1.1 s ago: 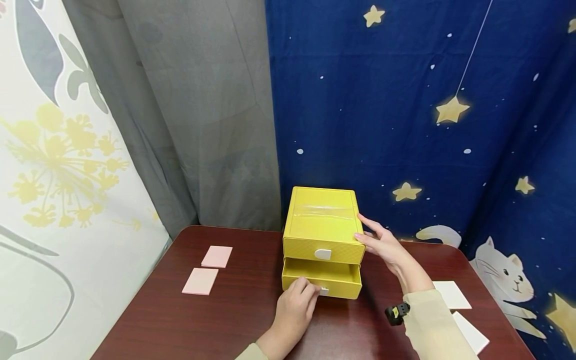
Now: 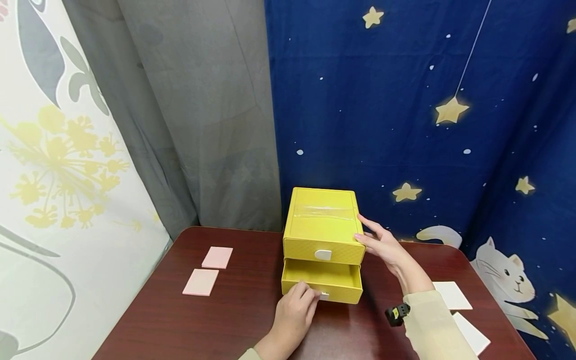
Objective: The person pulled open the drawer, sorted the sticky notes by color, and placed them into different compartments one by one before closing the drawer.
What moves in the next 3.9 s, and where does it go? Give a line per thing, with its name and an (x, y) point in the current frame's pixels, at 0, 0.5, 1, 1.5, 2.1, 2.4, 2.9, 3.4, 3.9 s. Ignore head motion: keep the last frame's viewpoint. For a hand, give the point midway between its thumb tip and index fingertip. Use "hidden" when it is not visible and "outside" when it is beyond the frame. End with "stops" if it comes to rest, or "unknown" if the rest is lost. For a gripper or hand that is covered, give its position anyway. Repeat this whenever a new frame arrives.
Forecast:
yellow drawer with white handle: (322, 283) (322, 285) (322, 286) (322, 287) (322, 291) (322, 291) stops
left hand: (316, 296) (315, 298) (316, 300) (315, 302) (315, 306) (315, 308) (315, 310) stops

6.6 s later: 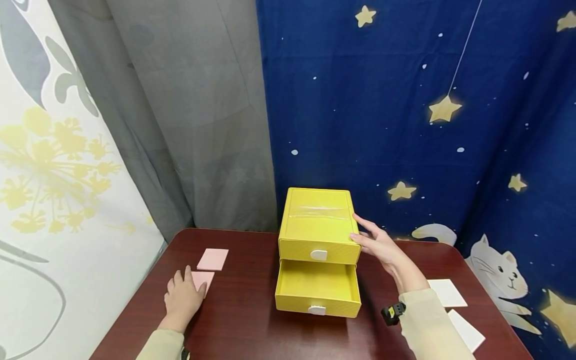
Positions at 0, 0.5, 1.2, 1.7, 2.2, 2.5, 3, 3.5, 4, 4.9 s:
pink sticky note pad: (200, 282) (199, 283) (200, 282) (200, 283) (199, 281) (200, 281) (204, 279) (203, 276) (205, 271) (212, 266)
left hand: (189, 276) (185, 282) (190, 290) (190, 292) (189, 289) (188, 283) (188, 276) (189, 277) (193, 275) (196, 277)

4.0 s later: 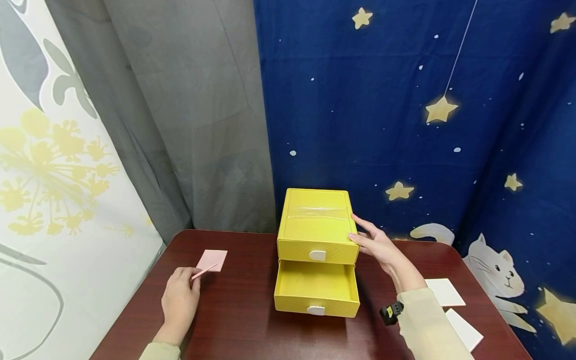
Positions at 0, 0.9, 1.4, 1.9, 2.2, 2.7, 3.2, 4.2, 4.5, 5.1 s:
pink sticky note pad: (204, 271) (211, 266) (215, 266) (220, 263) (224, 262) (231, 262) (240, 260) (253, 266) (257, 266) (265, 271)
left hand: (192, 276) (195, 278) (200, 278) (204, 277) (209, 275) (216, 273) (224, 272) (238, 277) (242, 279) (250, 283)

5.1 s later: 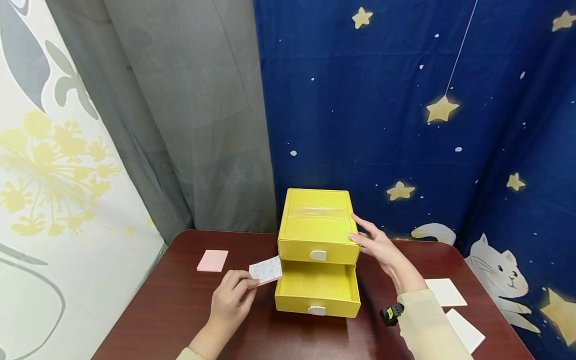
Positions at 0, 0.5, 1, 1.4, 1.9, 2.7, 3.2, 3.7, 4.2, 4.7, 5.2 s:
pink sticky note pad: (265, 271) (275, 275) (283, 277) (290, 277) (296, 278) (300, 279) (301, 280) (302, 282) (302, 277) (307, 277) (307, 276)
left hand: (250, 283) (262, 287) (271, 286) (276, 285) (281, 284) (286, 282) (287, 280) (287, 280) (288, 275) (293, 280) (293, 281)

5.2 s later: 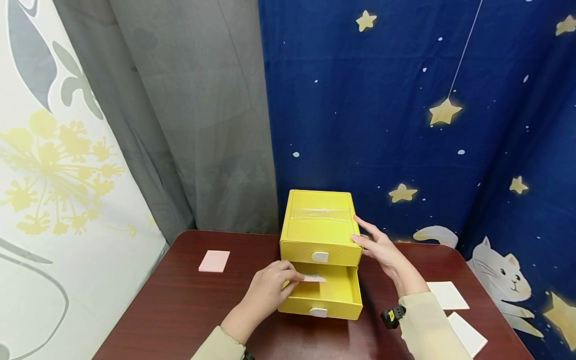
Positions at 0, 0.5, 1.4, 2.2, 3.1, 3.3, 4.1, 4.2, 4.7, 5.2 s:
left hand: (296, 282) (295, 281) (284, 277) (262, 270) (245, 268) (242, 268) (231, 273) (229, 272) (219, 266) (211, 264)

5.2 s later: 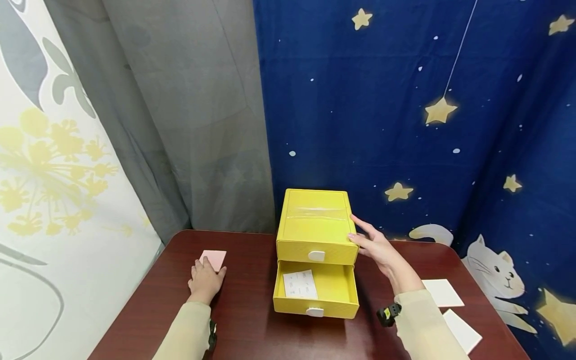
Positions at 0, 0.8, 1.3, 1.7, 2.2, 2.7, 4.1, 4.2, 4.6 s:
pink sticky note pad: (212, 260) (212, 260) (214, 261) (216, 263) (219, 265) (221, 269) (227, 263) (228, 263) (234, 260)
left hand: (207, 264) (200, 269) (203, 275) (200, 275) (211, 272) (207, 274) (218, 266) (219, 266) (223, 268)

